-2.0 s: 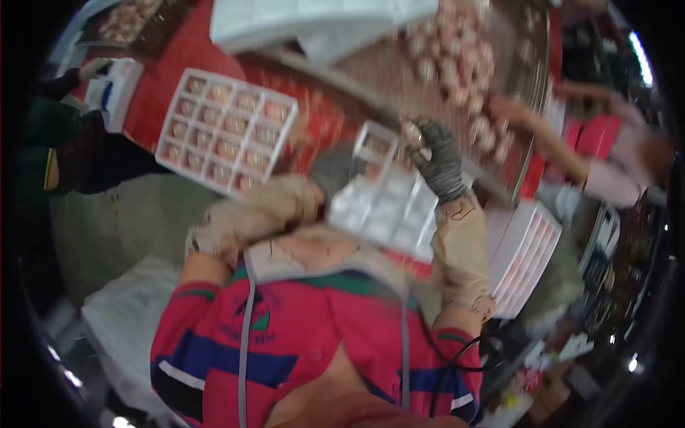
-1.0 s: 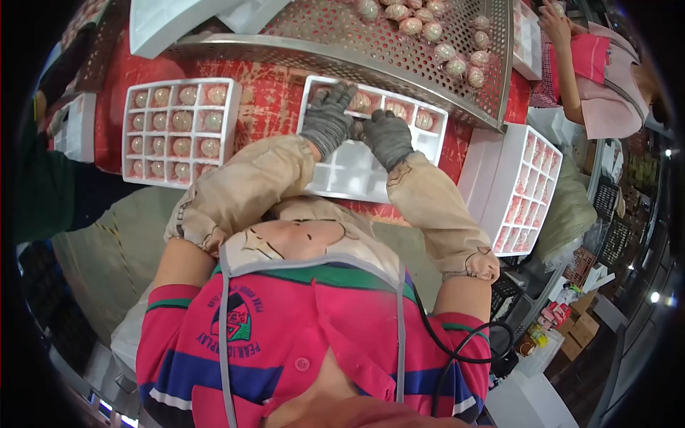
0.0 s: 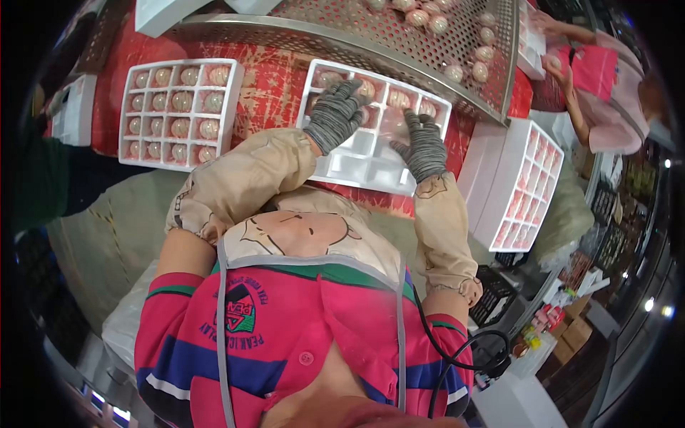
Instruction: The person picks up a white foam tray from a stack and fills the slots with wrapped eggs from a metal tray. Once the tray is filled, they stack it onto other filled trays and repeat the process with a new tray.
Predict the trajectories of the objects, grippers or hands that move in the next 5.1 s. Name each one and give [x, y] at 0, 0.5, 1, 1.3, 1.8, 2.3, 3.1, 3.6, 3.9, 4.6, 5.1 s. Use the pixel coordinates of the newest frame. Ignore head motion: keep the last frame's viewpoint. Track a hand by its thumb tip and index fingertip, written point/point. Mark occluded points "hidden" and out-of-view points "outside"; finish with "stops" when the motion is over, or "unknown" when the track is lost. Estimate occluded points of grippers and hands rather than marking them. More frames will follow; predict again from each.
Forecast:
white foam tray: [372, 128] [372, 128] [372, 128] [374, 129] [349, 128] stops
wrapped egg: [362, 116] hidden hidden hidden hidden [335, 108] stops
wrapped egg: [393, 122] [399, 123] [399, 122] [378, 119] stops
wrapped egg: [453, 74] [453, 74] [453, 71] [453, 70] [438, 125] [411, 139] [412, 136] [418, 134] [415, 135] [414, 139] [407, 137]
left hand: [363, 119]/[365, 106] [387, 125]/[387, 116] [385, 127]/[383, 118] [382, 124]/[377, 117] [368, 124]/[371, 110] [392, 142]/[397, 128] [388, 135]/[394, 126] [408, 143]/[413, 132] [397, 132]/[411, 118] [399, 142]/[407, 125] [394, 137]/[399, 126]
right hand: [400, 138]/[413, 113] [402, 131]/[408, 124] [451, 69]/[448, 68] [449, 66]/[458, 58] [427, 122]/[439, 121] [407, 148]/[417, 133] [421, 144]/[425, 133] [417, 157]/[422, 156] [418, 151]/[424, 154] [423, 156]/[431, 153] [409, 147]/[420, 146]

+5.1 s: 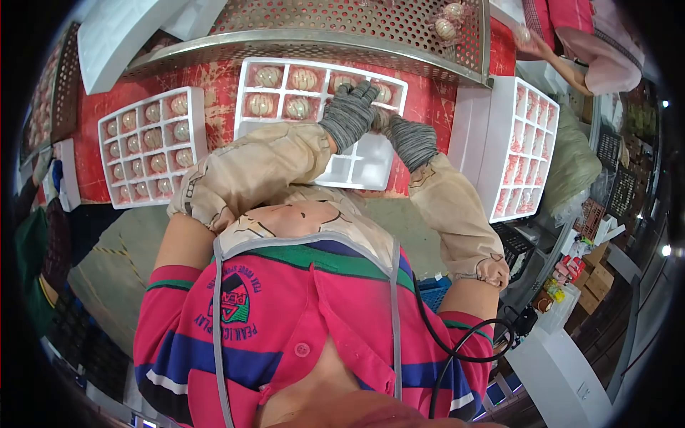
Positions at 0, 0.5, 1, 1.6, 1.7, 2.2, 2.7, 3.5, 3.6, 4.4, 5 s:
wrapped egg: hidden hidden hidden hidden hidden hidden hidden [347, 160] [363, 160] [395, 147] [380, 142]
bunch of wrapped eggs: hidden hidden hidden hidden hidden outside outside [287, 171] [286, 151] hidden hidden
left hand: [366, 122]/[370, 109] [372, 116]/[375, 105] outside [380, 15]/outside [379, 16]/outside [358, 11]/outside outside [260, 154]/[289, 154] [252, 137]/[277, 132] [305, 8]/outside [363, 150]/[367, 133]
right hand: [385, 129]/[397, 125] [381, 124]/[385, 117] [388, 131]/[391, 118] [397, 128]/[405, 114] [398, 128]/[406, 114] [396, 131]/[404, 118] [394, 131]/[400, 119] [337, 167]/[348, 146] [356, 165]/[366, 149] [385, 156]/[400, 135] [385, 150]/[397, 129]

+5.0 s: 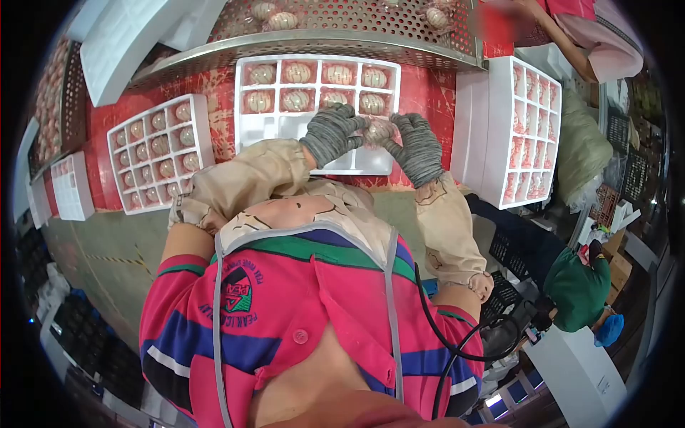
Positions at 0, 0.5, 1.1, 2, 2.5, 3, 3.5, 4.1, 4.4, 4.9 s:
wrapped egg: hidden hidden hidden hidden hidden hidden [282, 19] outside [309, 88] [324, 181]
left hand: [362, 141]/[364, 124] [363, 133]/[359, 132] [355, 150]/[354, 135] [362, 144]/[367, 128] [364, 135]/[360, 134] [357, 74]/[358, 56] [284, 30]/[286, 12] outside [305, 121]/[323, 74] [285, 189]/[292, 179]
right hand: [384, 140]/[395, 118] [377, 138]/[386, 129] [387, 142]/[391, 129] [388, 127]/[394, 116] [381, 141]/[391, 133] [377, 138]/[384, 137] [366, 132]/[372, 132] [366, 133]/[373, 131] [367, 119]/[363, 105] [336, 176]/[332, 157]

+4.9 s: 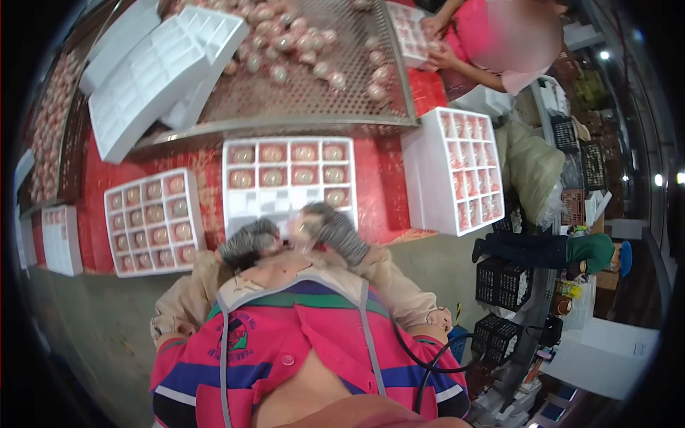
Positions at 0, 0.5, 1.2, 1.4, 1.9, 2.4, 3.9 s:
wrapped egg: [304, 228] [307, 195] [309, 197] [309, 198] [300, 199] hidden [304, 198]
wrapped egg: [270, 244] hidden hidden hidden [276, 199] [270, 201] [272, 189]
left hand: [272, 244]/[276, 238] [276, 212]/[275, 204] [296, 201]/[291, 199] [299, 200]/[293, 197] [269, 207]/[267, 188] [263, 211]/[262, 196] [300, 64]/[311, 47]
right hand: [312, 226]/[307, 213] [308, 205]/[314, 187] [317, 202]/[317, 193] [316, 201]/[318, 197] [300, 200]/[300, 188] [273, 208]/[278, 195] [337, 105]/[343, 100]

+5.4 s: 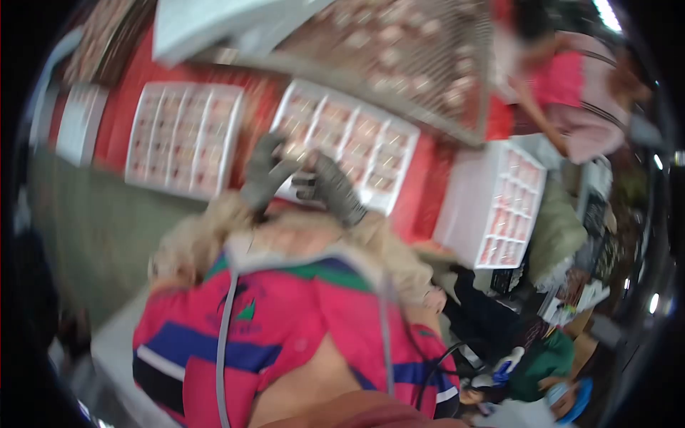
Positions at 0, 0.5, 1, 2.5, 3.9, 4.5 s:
wrapped egg: hidden hidden hidden [375, 57] [275, 175] [278, 174]
left hand: [297, 164]/[286, 139] [278, 166]/[276, 145] [271, 157]/[274, 145] [382, 44]/[383, 49] [271, 180]/[268, 171] [272, 179]/[267, 173]
right hand: [323, 159]/[315, 152] [299, 159]/[302, 157] [291, 162]/[300, 154] [417, 86]/[423, 86] [284, 183]/[291, 179] [375, 87]/[383, 80]

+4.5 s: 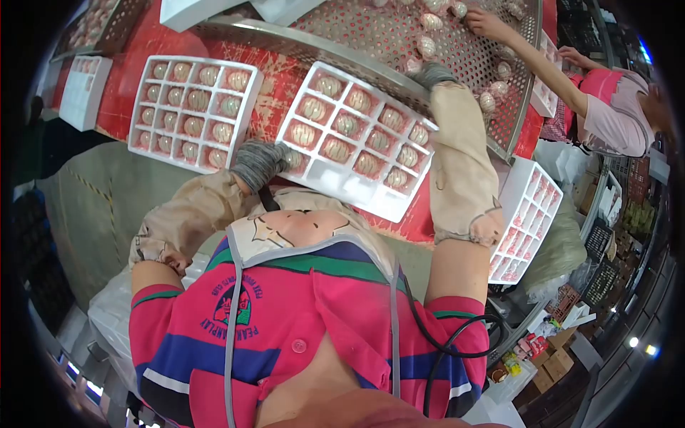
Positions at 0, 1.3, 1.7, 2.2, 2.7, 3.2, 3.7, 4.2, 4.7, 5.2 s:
wrapped egg: [414, 66] [417, 188] [386, 216] [387, 284] [331, 296] [270, 248] hidden hidden hidden hidden
left hand: [286, 165]/[280, 157] [281, 166]/[285, 151] [376, 244]/[379, 204] [383, 287]/[385, 268] [336, 304]/[329, 286] [276, 247]/[273, 242] [331, 248]/[331, 237] [422, 142]/[433, 121] [431, 48]/[450, 30] [474, 48]/[478, 31]
right hand: [411, 77]/[420, 70] [409, 198]/[411, 175] [381, 247]/[396, 208] [403, 295]/[395, 282] [343, 301]/[346, 297] [337, 316]/[339, 308] [363, 270]/[365, 260] [437, 182]/[451, 174] [439, 170]/[453, 162] [437, 175]/[452, 166]

